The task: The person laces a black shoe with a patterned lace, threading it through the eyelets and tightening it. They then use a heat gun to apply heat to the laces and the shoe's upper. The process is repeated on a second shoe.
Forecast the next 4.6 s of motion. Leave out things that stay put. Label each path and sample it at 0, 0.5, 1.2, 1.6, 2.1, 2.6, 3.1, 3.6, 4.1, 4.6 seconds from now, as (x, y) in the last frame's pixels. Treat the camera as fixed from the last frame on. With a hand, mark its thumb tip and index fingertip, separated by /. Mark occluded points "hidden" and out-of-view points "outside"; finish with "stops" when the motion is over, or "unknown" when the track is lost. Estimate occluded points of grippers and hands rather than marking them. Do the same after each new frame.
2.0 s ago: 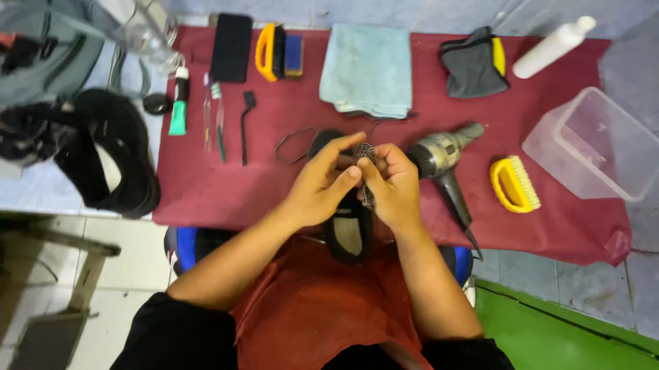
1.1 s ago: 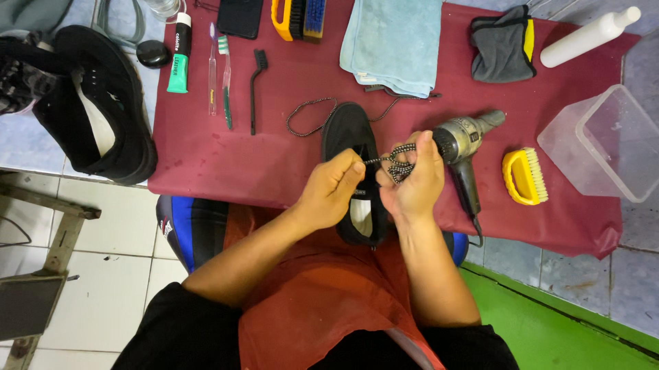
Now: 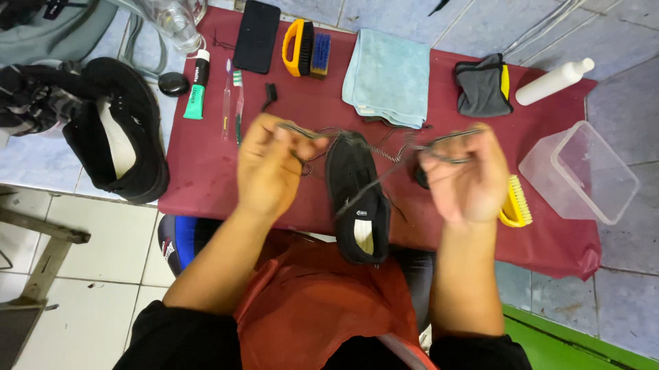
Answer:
black and white patterned lace: (379, 152) (386, 174) (354, 130) (503, 156) (476, 216) (402, 174) (399, 153) stops
left hand: (288, 135)/(291, 141) (239, 171)/(236, 177) (192, 140)/(199, 127) (507, 170)/(484, 173) (462, 185)/(474, 173) (366, 183)/(362, 184) (368, 181)/(369, 177) (368, 183)/(369, 180) (366, 178)/(361, 182) (350, 153)/(348, 152)
right hand: (486, 144)/(470, 157) (607, 183)/(594, 180) (524, 130)/(524, 154) (515, 166)/(491, 150) (527, 181)/(519, 184) (392, 180)/(391, 174) (389, 178)/(387, 176) (382, 176)/(379, 174) (382, 179)/(382, 172) (389, 167)/(390, 165)

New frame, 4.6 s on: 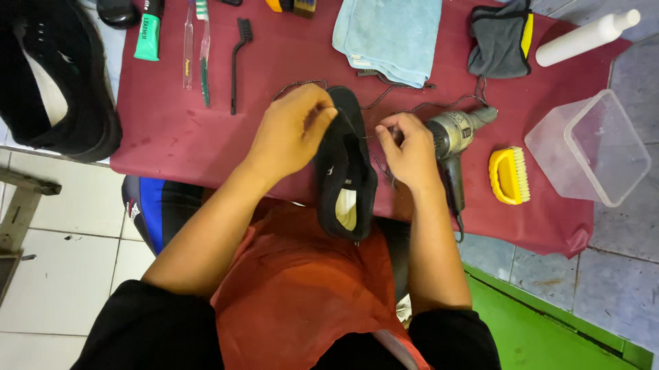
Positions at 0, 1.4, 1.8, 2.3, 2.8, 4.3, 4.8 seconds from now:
black and white patterned lace: (396, 115) (389, 118) (389, 117) (334, 137) (300, 135) (348, 138) (361, 155)
left hand: (334, 117)/(332, 116) (325, 152)/(335, 142) (331, 146)/(335, 142) (275, 122)/(279, 122) (89, 114)/(91, 122) unknown
right hand: (381, 134)/(383, 131) (349, 153)/(349, 155) (346, 148)/(345, 149) (354, 166)/(356, 142) (359, 154)/(368, 144) outside outside

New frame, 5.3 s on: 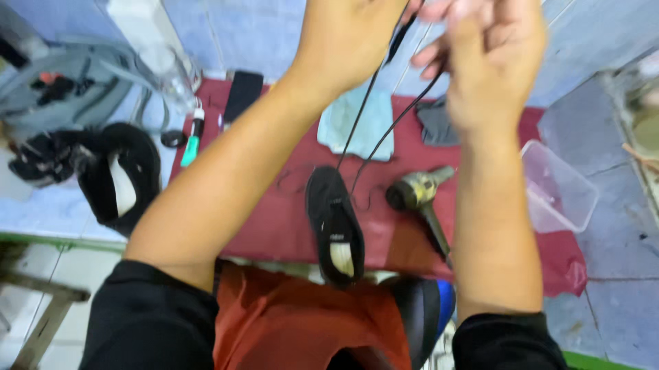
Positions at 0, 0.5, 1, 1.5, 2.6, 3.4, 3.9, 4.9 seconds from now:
black canvas shoe: (335, 224) (335, 224) (335, 224) (335, 224) (335, 224) (325, 230) (322, 229) (327, 226)
black and white patterned lace: (340, 195) (345, 200) (341, 200) (341, 206) (324, 210) (317, 213) (316, 213) (319, 224)
left hand: outside/(412, 12) outside outside outside (195, 174)/(191, 174) (319, 229)/(320, 223) (317, 227)/(321, 221) (131, 301)/(134, 308)
right hand: (457, 11)/outside (457, 3)/outside outside outside unknown

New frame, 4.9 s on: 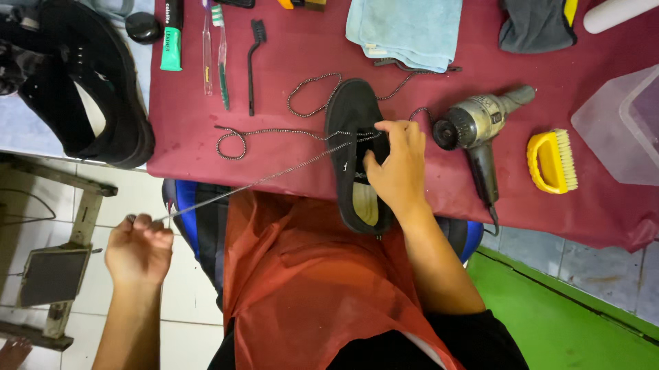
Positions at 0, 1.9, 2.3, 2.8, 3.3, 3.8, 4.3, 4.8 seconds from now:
black canvas shoe: (356, 156) (359, 164) (365, 165) (369, 167) (370, 168) (369, 170) (367, 162) (363, 165)
black and white patterned lace: (345, 141) (348, 150) (371, 138) (382, 134) (382, 134) (386, 142) (376, 134) (374, 140)
left hand: (134, 223)/(137, 232) outside (368, 137)/(372, 137) (377, 147)/(379, 142) (378, 148)/(379, 142) (374, 169)/(376, 136) (351, 160)/(350, 141) (368, 162)/(353, 151)
right hand: (375, 160)/(378, 132) (389, 159)/(386, 142) (389, 151)/(384, 151) (391, 151)/(384, 147) (388, 144)/(385, 145) (605, 202)/(599, 204) outside (534, 157)/(551, 142)

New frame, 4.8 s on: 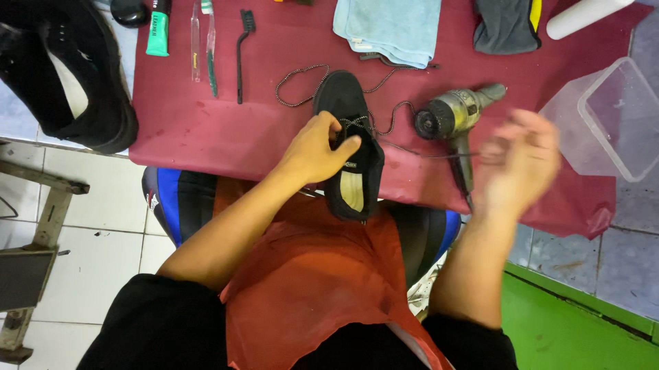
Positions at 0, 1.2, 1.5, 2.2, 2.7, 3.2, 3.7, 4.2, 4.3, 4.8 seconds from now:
black canvas shoe: (350, 149) (340, 144) (338, 142) (336, 145) (337, 147) (339, 147) (347, 147) stops
black and white patterned lace: (360, 125) (339, 127) (343, 124) (341, 134) (342, 133) (343, 132) (350, 127) (353, 127) (354, 126) (343, 123)
left hand: (355, 146)/(340, 137) (329, 142)/(336, 145) (323, 144)/(324, 146) (246, 228)/(247, 230) (219, 262)/(216, 262) (291, 156)/(295, 152) (337, 142)/(335, 146) (288, 154)/(302, 169) (261, 177)/(272, 199) (37, 159)/(119, 162)
right hand: (506, 139)/(520, 126) (345, 142)/(346, 141) (348, 149)/(347, 136) (360, 138)/(356, 134) (362, 138)/(358, 133) (361, 143)/(362, 131) (360, 145)/(356, 136) (365, 144)/(370, 131) (364, 144)/(370, 131) (367, 145)/(374, 135)

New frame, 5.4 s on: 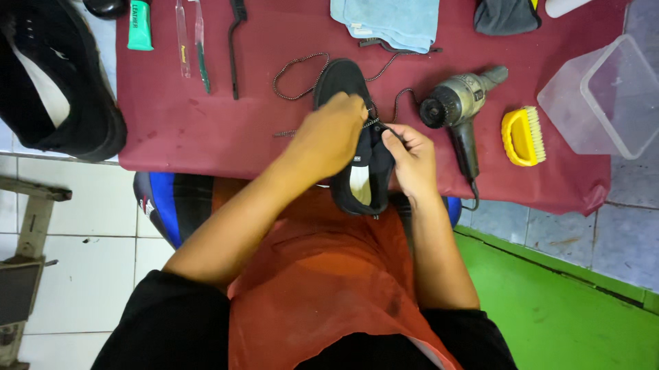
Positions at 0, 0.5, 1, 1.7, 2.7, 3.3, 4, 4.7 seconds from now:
black canvas shoe: (366, 146) (372, 146) (371, 148) (368, 143) (350, 142) (353, 144) (354, 144) (363, 136)
black and white patterned lace: (369, 120) (369, 116) (368, 115) (367, 114) (357, 131) (358, 128) (366, 129) (375, 128)
left hand: (362, 123)/(357, 123) (361, 140)/(357, 147) (359, 131)/(354, 139) (357, 151)/(358, 142) (339, 173)/(327, 154) (349, 171)/(334, 152) (338, 168)/(345, 163) (367, 169)/(361, 171)
right hand: (384, 138)/(380, 135) (384, 139)/(379, 133) (389, 139)/(384, 132) (383, 130)/(380, 131) (574, 202)/(568, 205) (582, 179)/(583, 172) (382, 149)/(375, 149) (405, 147)/(396, 146)

